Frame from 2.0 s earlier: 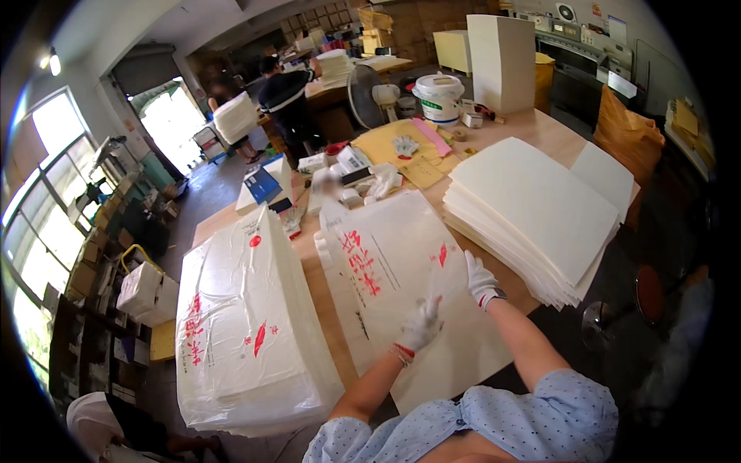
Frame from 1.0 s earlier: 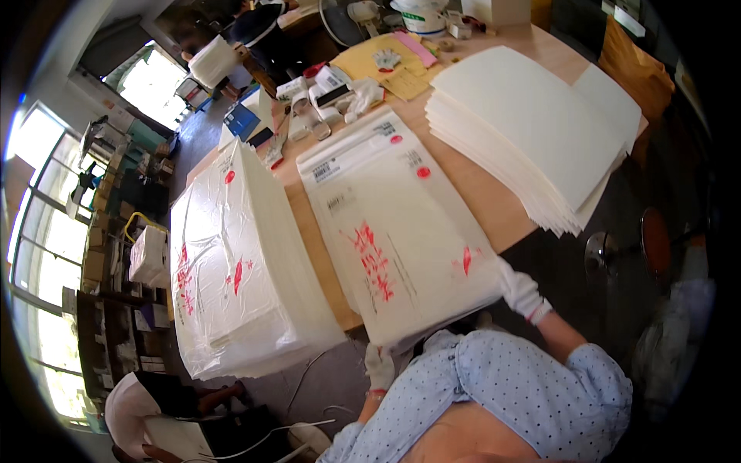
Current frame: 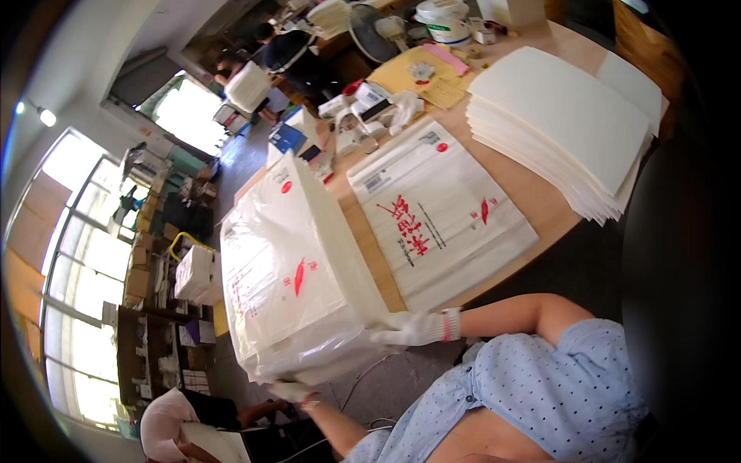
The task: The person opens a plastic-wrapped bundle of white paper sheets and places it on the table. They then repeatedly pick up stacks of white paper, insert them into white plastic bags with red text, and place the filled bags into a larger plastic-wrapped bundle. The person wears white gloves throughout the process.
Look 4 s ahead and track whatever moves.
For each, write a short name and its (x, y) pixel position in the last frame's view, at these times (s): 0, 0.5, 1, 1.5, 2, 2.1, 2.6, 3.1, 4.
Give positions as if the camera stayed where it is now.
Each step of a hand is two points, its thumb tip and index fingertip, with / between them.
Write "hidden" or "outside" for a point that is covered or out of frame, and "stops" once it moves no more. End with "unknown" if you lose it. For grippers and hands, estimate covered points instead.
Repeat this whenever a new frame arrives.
white plastic bag with red text: (440, 214) (436, 216) (439, 205) (435, 212) (442, 212) (442, 212) (442, 212) (437, 215) (435, 195)
thin stack of white paper: (562, 113) (562, 113) (562, 113) (562, 113) (577, 107) (576, 138) (562, 188) (521, 165) (464, 255)
left hand: (279, 368)/(283, 359) (467, 260)/(461, 260) (421, 216)/(424, 214) (402, 191)/(382, 173) (551, 232)/(554, 222) (547, 221)/(554, 215) (551, 284)/(551, 256) (397, 168)/(408, 158) (389, 256)/(383, 252)
right hand: (381, 337)/(379, 334) (516, 291)/(512, 291) (481, 239)/(483, 229) (518, 228)/(512, 208) (599, 170)/(594, 161) (586, 212)/(582, 201) (567, 252)/(565, 237) (573, 273)/(573, 265) (512, 208)/(512, 189)

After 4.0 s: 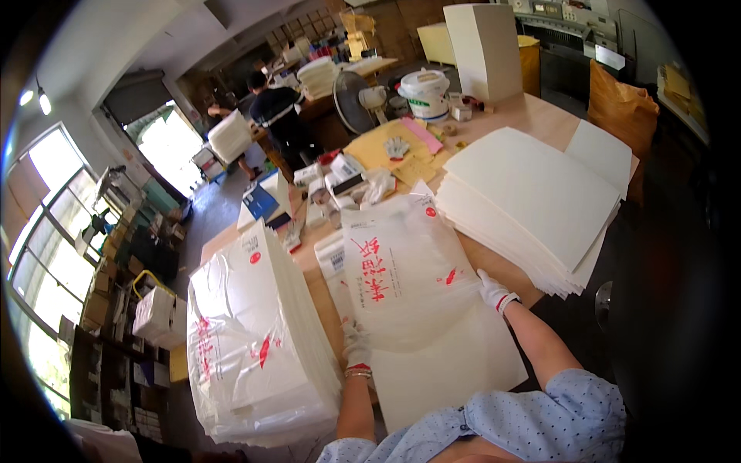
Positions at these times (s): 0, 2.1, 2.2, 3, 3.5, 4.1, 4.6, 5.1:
white plastic bag with red text: (408, 272) (253, 333) stops
white plastic bag with red text: (330, 266) (409, 299) (407, 300) (409, 280) (430, 290) (430, 290) (430, 290) (397, 284)
thin stack of white paper: (535, 194) (535, 194) (535, 194) (535, 194) (543, 195) (532, 275) (534, 282) (470, 308)
left hand: (358, 327)/(352, 323) (433, 351)/(429, 347) (435, 344)/(430, 341) (406, 287)/(404, 277) (387, 283)/(370, 265) (489, 327)/(497, 304) (405, 293)/(399, 275) (431, 268)/(437, 258)
right hand: (481, 288)/(483, 270) (478, 372)/(475, 372) (485, 369)/(482, 369) (409, 324)/(406, 308) (560, 271)/(566, 239) (595, 293)/(595, 292) (537, 336)/(539, 323) (509, 347)/(510, 344)

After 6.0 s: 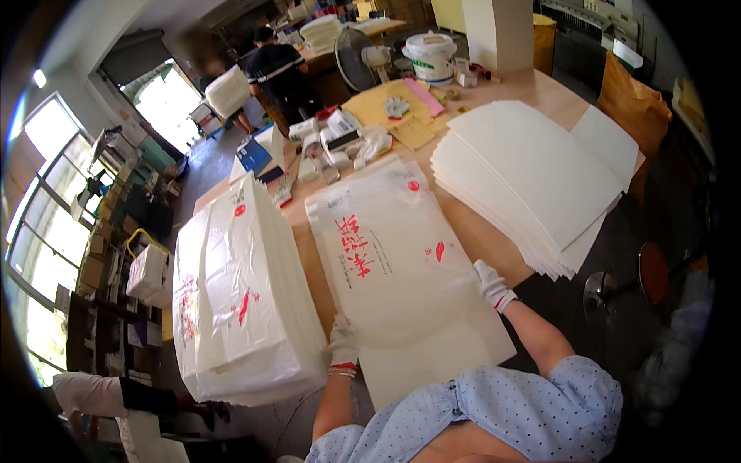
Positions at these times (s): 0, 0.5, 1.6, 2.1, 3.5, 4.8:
white plastic bag with red text: (388, 243) (420, 301) (233, 298) (224, 288) stops
white plastic bag with red text: hidden (367, 195) (367, 195) (393, 257) (401, 257) (409, 234)
thin stack of white paper: (411, 295) (418, 305) (231, 295) hidden hidden hidden
thin stack of white paper: (535, 168) (535, 168) (535, 168) (535, 168) (548, 164) (461, 281)
left hand: (341, 317)/(348, 321) (383, 394)/(382, 387) (263, 381)/(261, 373) (412, 301)/(406, 301) (492, 278)/(501, 268) (464, 255)/(469, 234)
right hand: (477, 272)/(477, 270) (509, 346)/(514, 349) (348, 376)/(346, 377) (463, 335)/(460, 336) (558, 228)/(558, 220) (476, 294)/(477, 283)

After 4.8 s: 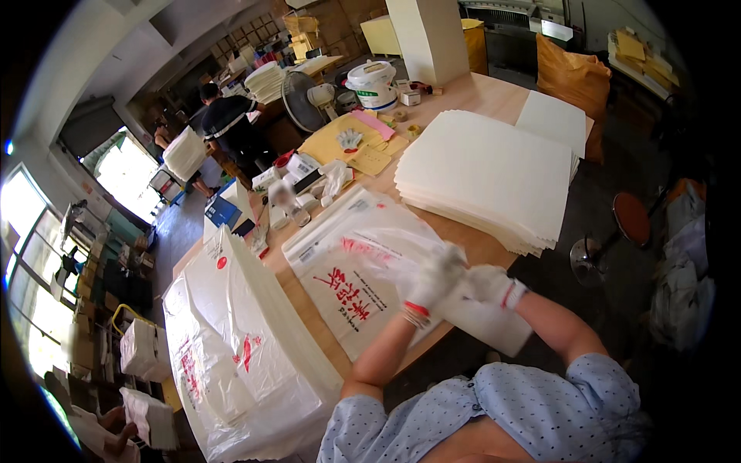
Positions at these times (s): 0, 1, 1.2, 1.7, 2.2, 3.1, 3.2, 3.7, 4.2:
white plastic bag with red text: (394, 249) (375, 274) (375, 276) (423, 305) (416, 304) (231, 347) (222, 344) stops
white plastic bag with red text: (342, 295) (342, 295) (342, 295) (342, 295) (342, 295) (342, 295) (342, 295) (383, 273) (386, 265)
thin stack of white paper: (452, 284) (401, 320) (399, 322) (412, 320) (406, 312) (228, 348) hidden hidden hidden
left hand: (449, 258)/(448, 238) (363, 383)/(362, 380) (367, 370)/(357, 371) (398, 409)/(396, 407) (386, 397)/(389, 399) (351, 405)/(348, 403) (412, 368)/(407, 362) (407, 308)/(402, 315) (374, 267)/(370, 257)
right hand: (469, 291)/(467, 282) (484, 301)/(481, 277) (448, 292)/(439, 278) (508, 328)/(501, 300) (507, 308)/(502, 303) (412, 385)/(408, 386) (447, 360)/(444, 360) (425, 326)/(420, 333) (388, 310)/(383, 300)

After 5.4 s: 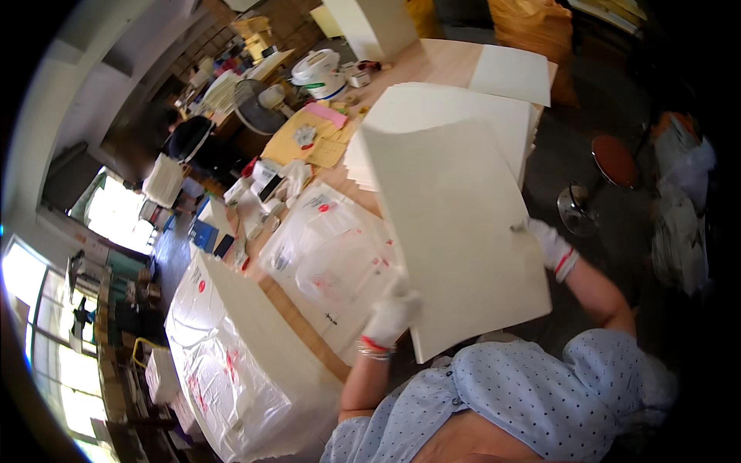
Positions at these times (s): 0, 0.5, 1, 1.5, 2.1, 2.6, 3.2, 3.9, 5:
white plastic bag with red text: (330, 264) (336, 274) (332, 249) (330, 244) (377, 302) (349, 294) (213, 360) (208, 353) (208, 353)
white plastic bag with red text: hidden hidden (290, 231) (290, 231) (290, 231) (290, 231) (290, 231) (339, 270) (333, 257)
thin stack of white paper: (457, 231) (454, 200) (421, 273) (388, 289) (391, 307) (361, 287) (218, 359) hidden hidden
left hand: (423, 297)/(420, 270) (315, 257)/(311, 244) (415, 256)/(406, 237) (319, 308)/(310, 305) (405, 400)/(403, 397) (334, 365)/(335, 366) (244, 452)/(243, 442) (378, 297)/(377, 303) (330, 276)/(316, 262)
right hand: (516, 242)/(510, 230) (485, 280)/(483, 268) (419, 269)/(412, 259) (412, 227)/(410, 215) (496, 313)/(484, 285) (450, 297)/(440, 290) (313, 402)/(306, 399) (409, 313)/(406, 317) (504, 202)/(498, 169)

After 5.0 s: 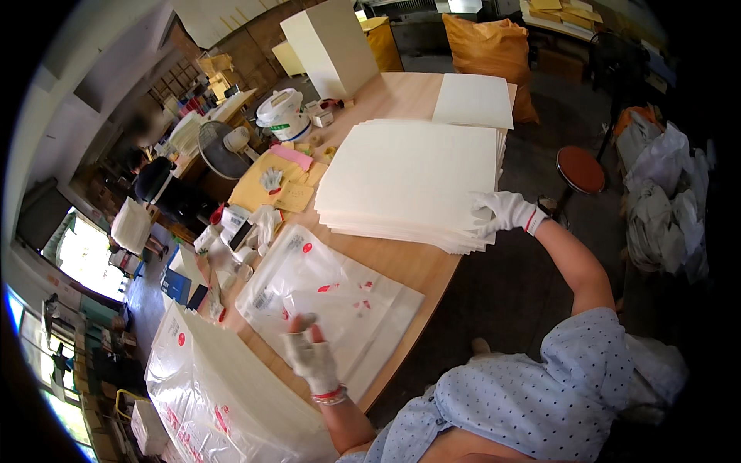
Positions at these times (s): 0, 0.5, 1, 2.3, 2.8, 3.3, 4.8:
white plastic bag with red text: (330, 307) (330, 307) (330, 307) (311, 305) (365, 351) (328, 348) (204, 413)
white plastic bag with red text: hidden hidden hidden hidden (273, 280) (273, 280) (326, 307)
thin stack of white paper: (411, 174) (434, 251) (442, 250) (359, 338) (370, 353) (330, 345) hidden
left hand: (316, 327)/(300, 314) (399, 326)/(400, 307) (329, 297)/(293, 295) (326, 391)/(317, 393) (406, 437)/(403, 438) (314, 433)/(316, 437) (327, 329)/(327, 330)
right hand: (481, 232)/(472, 199) (503, 266)/(494, 269) (467, 294)/(463, 281) (402, 285)/(402, 273) (481, 338)/(478, 334) (423, 343)/(414, 341) (376, 323)/(377, 323)

